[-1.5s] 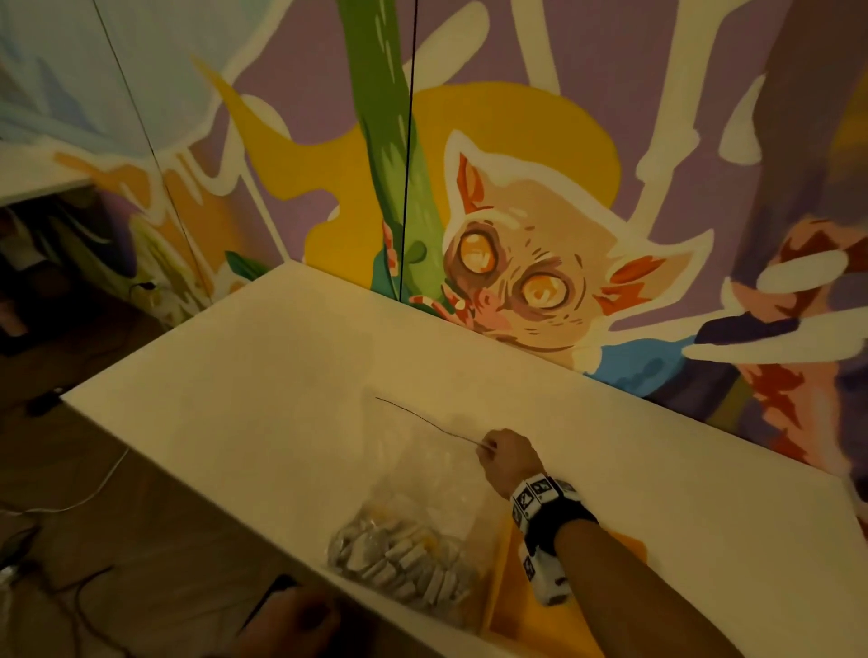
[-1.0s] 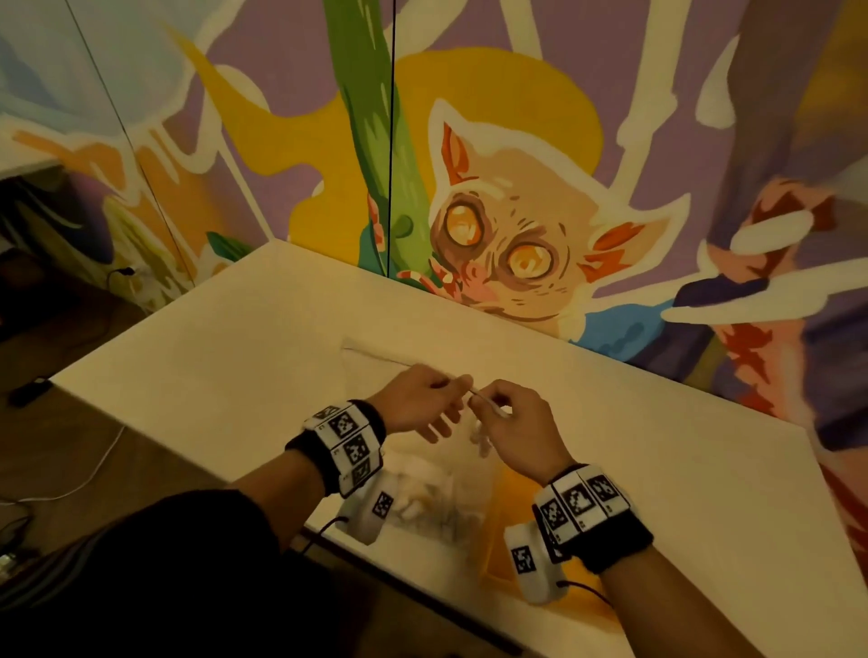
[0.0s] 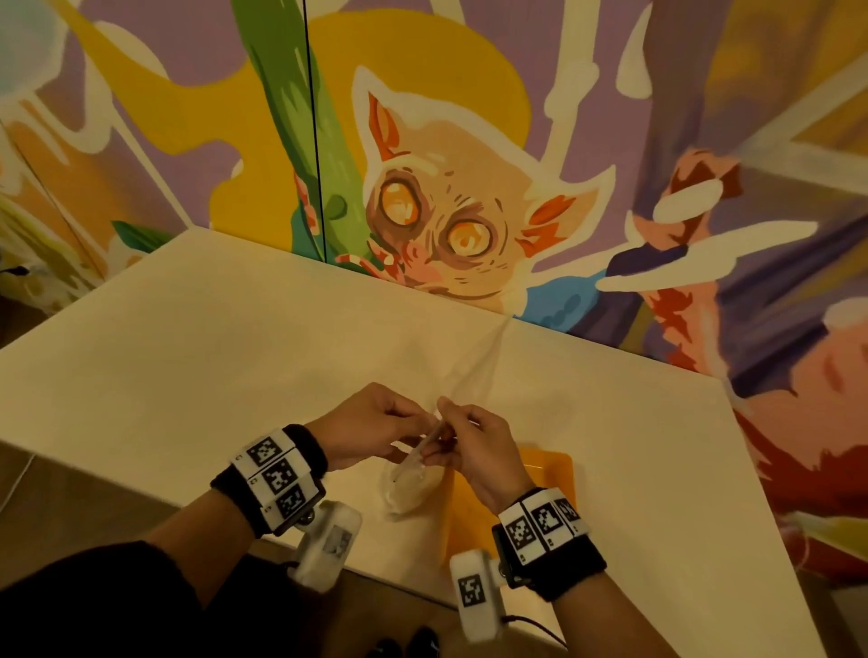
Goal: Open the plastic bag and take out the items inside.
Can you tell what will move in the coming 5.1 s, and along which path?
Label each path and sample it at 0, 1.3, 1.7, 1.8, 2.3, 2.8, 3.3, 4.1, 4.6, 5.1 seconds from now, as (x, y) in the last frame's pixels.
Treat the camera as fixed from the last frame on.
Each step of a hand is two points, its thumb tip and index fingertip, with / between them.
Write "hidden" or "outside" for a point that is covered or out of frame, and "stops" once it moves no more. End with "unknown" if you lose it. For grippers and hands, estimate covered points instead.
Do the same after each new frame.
clear plastic zip bag: (420, 459) (430, 442) (412, 464) (410, 464) (407, 460) (402, 467) (396, 475) (416, 467) (414, 472) (409, 471)
left hand: (435, 420)/(439, 440) (386, 411)/(394, 408) (364, 415)/(360, 382) (398, 420)/(400, 368) (389, 372)/(397, 390) (400, 360)/(411, 378) (419, 396)/(414, 372) (367, 414)/(372, 439) (360, 443)/(356, 437) (350, 413)/(370, 437)
right hand: (440, 400)/(432, 422) (491, 450)/(493, 423) (493, 450)/(484, 426) (476, 447)/(473, 428) (484, 380)/(474, 388) (467, 368)/(454, 375) (440, 384)/(432, 393) (465, 467)/(470, 451) (473, 477)/(479, 438) (452, 474)/(447, 473)

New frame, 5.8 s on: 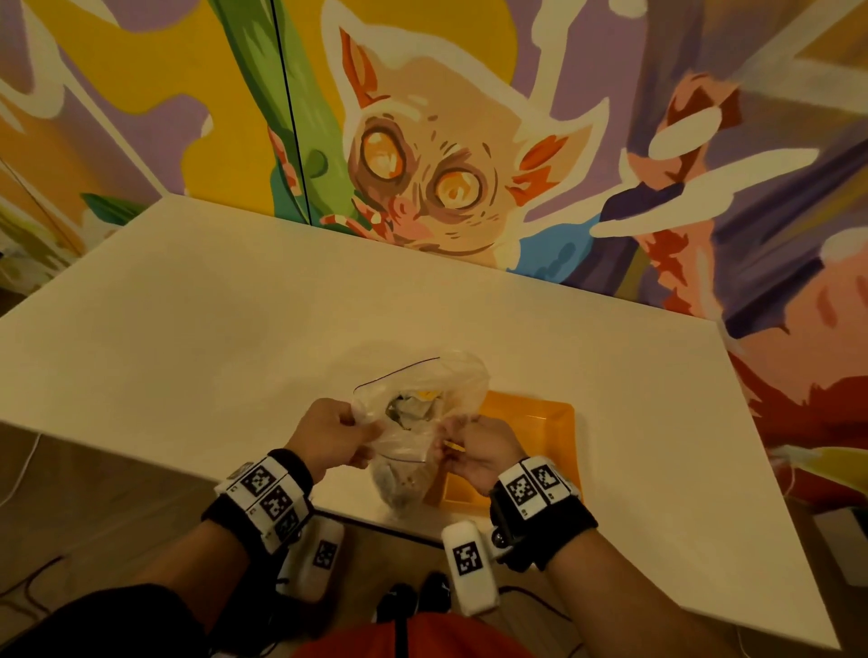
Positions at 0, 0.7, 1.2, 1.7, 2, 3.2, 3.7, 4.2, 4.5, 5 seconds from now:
clear plastic zip bag: (414, 426) (413, 426) (408, 427) (398, 445) (397, 453) (389, 441) (397, 435) (397, 439) (399, 434) (394, 428)
left hand: (383, 422)/(373, 435) (367, 394)/(360, 417) (374, 373)/(389, 389) (386, 357)/(376, 390) (411, 382)/(402, 353) (383, 351)/(393, 394) (395, 362)/(390, 385) (371, 407)/(343, 406) (368, 432)/(370, 436) (356, 416)/(354, 420)
right hand: (449, 444)/(447, 430) (453, 418)/(454, 424) (460, 392)/(449, 395) (410, 408)/(430, 358) (437, 374)/(432, 404) (388, 391)/(403, 368) (416, 358)/(414, 395) (425, 407)/(449, 427) (431, 434)/(427, 437) (429, 447)/(418, 429)

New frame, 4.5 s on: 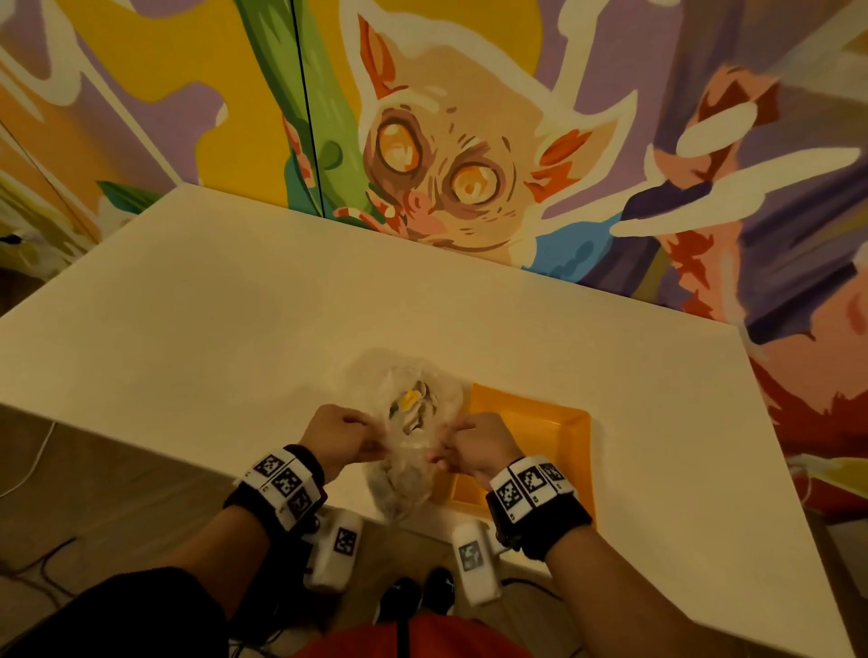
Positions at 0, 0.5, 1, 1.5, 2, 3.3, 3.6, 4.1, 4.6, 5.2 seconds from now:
clear plastic zip bag: (410, 436) (406, 430) (406, 432) (400, 452) (391, 462) (388, 454) (388, 454) (382, 452) (387, 416) (387, 439)
left hand: (378, 433)/(381, 437) (367, 416)/(365, 421) (361, 424)/(364, 439) (350, 425)/(351, 436) (368, 398)/(364, 418) (394, 390)/(398, 384) (391, 377)/(387, 408) (352, 433)/(324, 443) (338, 430)/(348, 424) (354, 400)/(353, 413)
right hand: (443, 437)/(439, 440) (440, 450)/(430, 432) (445, 412)/(446, 408) (446, 422)/(437, 434) (420, 404)/(421, 391) (415, 377)/(414, 411) (414, 380)/(407, 416) (401, 426)/(425, 465) (422, 455)/(421, 435) (414, 430)/(430, 440)

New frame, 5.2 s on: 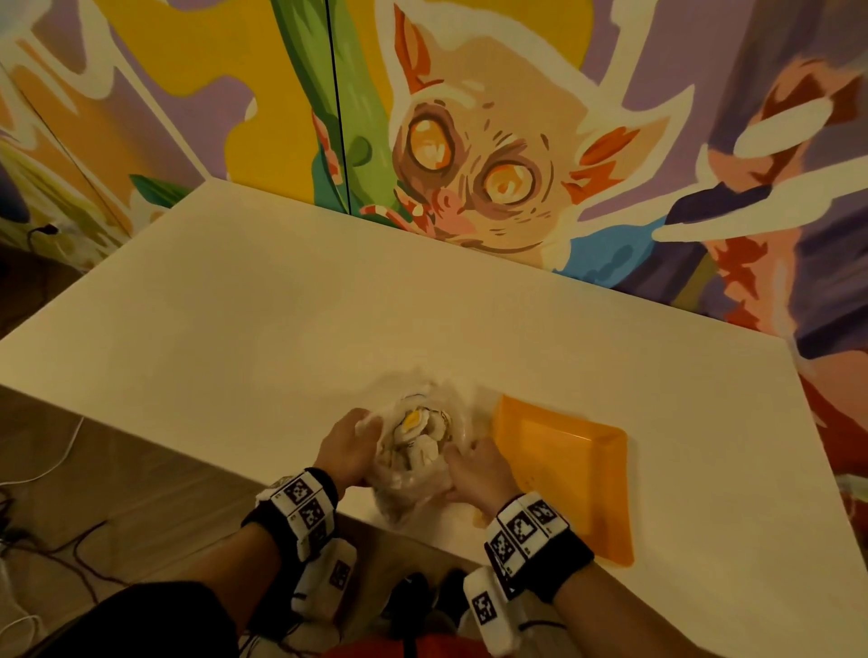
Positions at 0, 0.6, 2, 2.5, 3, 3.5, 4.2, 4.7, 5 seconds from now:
clear plastic zip bag: (414, 452) (416, 478) (415, 485) (418, 474) (415, 457) (425, 425) (412, 449) (409, 462) (410, 464)
left hand: (382, 412)/(379, 423) (372, 412)/(384, 446) (412, 416)/(422, 432) (409, 381)/(405, 415) (399, 458)/(368, 470) (386, 463)/(398, 455) (387, 411)/(390, 421) (380, 416)/(380, 427) (409, 394)/(411, 400)
right hand: (443, 445)/(458, 454) (457, 436)/(447, 446) (440, 404)/(428, 439) (440, 392)/(438, 426) (440, 446)/(466, 462) (441, 487)/(430, 463) (458, 434)/(454, 443) (445, 458)/(447, 452) (448, 404)/(445, 409)

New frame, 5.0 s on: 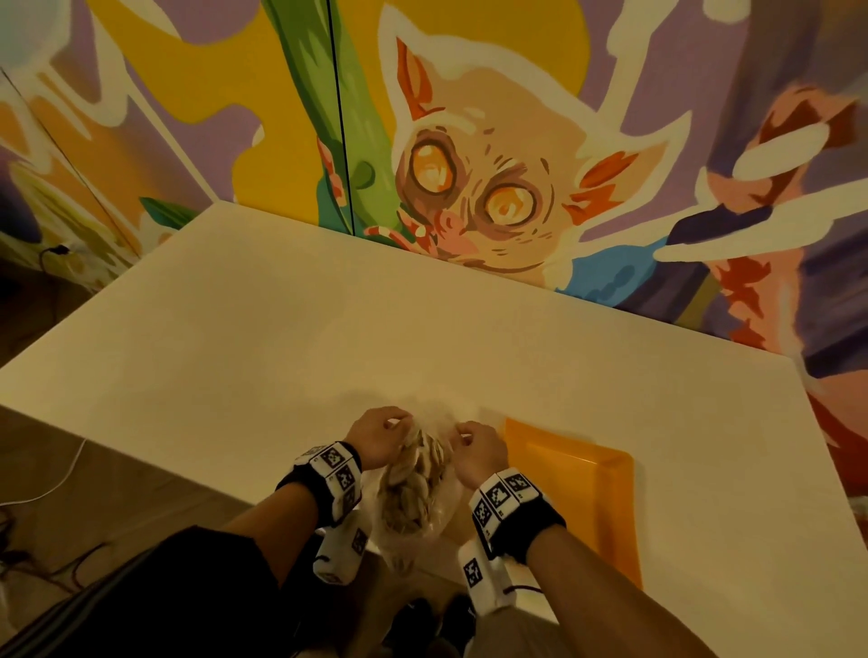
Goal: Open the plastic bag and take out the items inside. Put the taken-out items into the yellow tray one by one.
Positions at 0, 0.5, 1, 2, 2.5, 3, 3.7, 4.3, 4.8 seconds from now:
clear plastic zip bag: (412, 490) (419, 496) (421, 495) (436, 482) (454, 465) stops
handful of white tea bags: hidden hidden hidden (408, 429) (426, 442) (438, 451) (442, 448) (446, 452) (442, 437)
left hand: (411, 417)/(414, 423) (415, 402)/(414, 433) (415, 451)/(403, 452) (416, 429)/(409, 447) (421, 421)/(433, 426) (428, 421)/(437, 437) (455, 445)/(451, 428) (460, 424)/(464, 432) (466, 444)/(461, 440)
right hand: (450, 428)/(448, 432) (457, 429)/(449, 454) (460, 466)/(479, 444) (481, 466)/(489, 447) (437, 439)/(442, 419) (454, 431)/(465, 441) (463, 439)/(476, 423) (473, 445)/(464, 427) (474, 447)/(472, 433)

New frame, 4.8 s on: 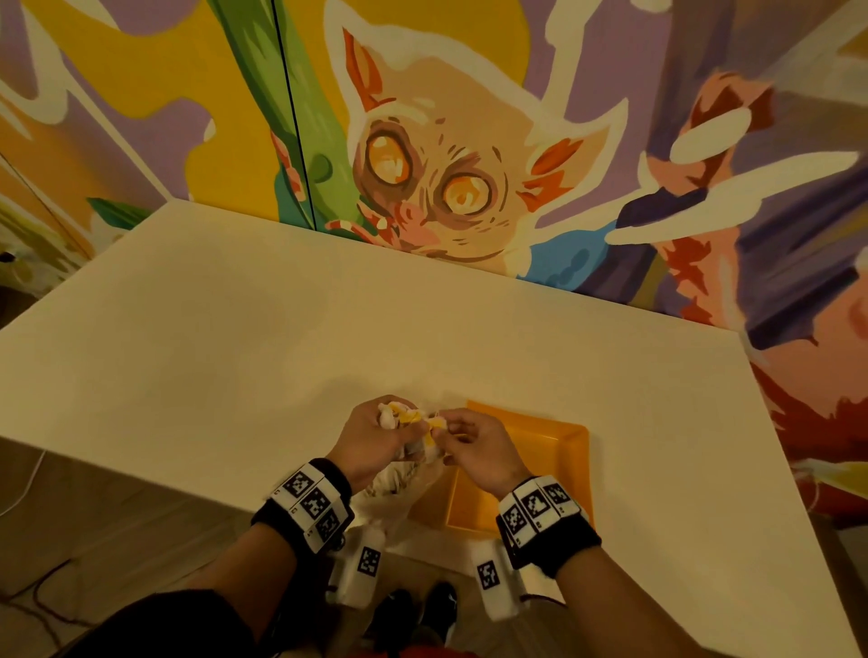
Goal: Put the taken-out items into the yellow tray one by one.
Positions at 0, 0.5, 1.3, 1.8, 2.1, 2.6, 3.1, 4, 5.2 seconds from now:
handful of white tea bags: (400, 419) (419, 444) (448, 470) (449, 469) (448, 469) (447, 469) (418, 432) (416, 431) (445, 476)
tea bag with yellow tag: (434, 429) (489, 422) (481, 417) (477, 422) (476, 422) (472, 422) hidden hidden hidden
tea bag with yellow tag: hidden hidden hidden hidden hidden hidden (436, 453) (451, 437) (479, 425)
left hand: (424, 424)/(419, 421) (438, 454)/(435, 454) (446, 480)/(433, 486) (441, 479)/(436, 484) unknown
right hand: (433, 427)/(431, 414) (496, 414)/(493, 415) (478, 426)/(481, 422) (492, 413)/(494, 418) unknown

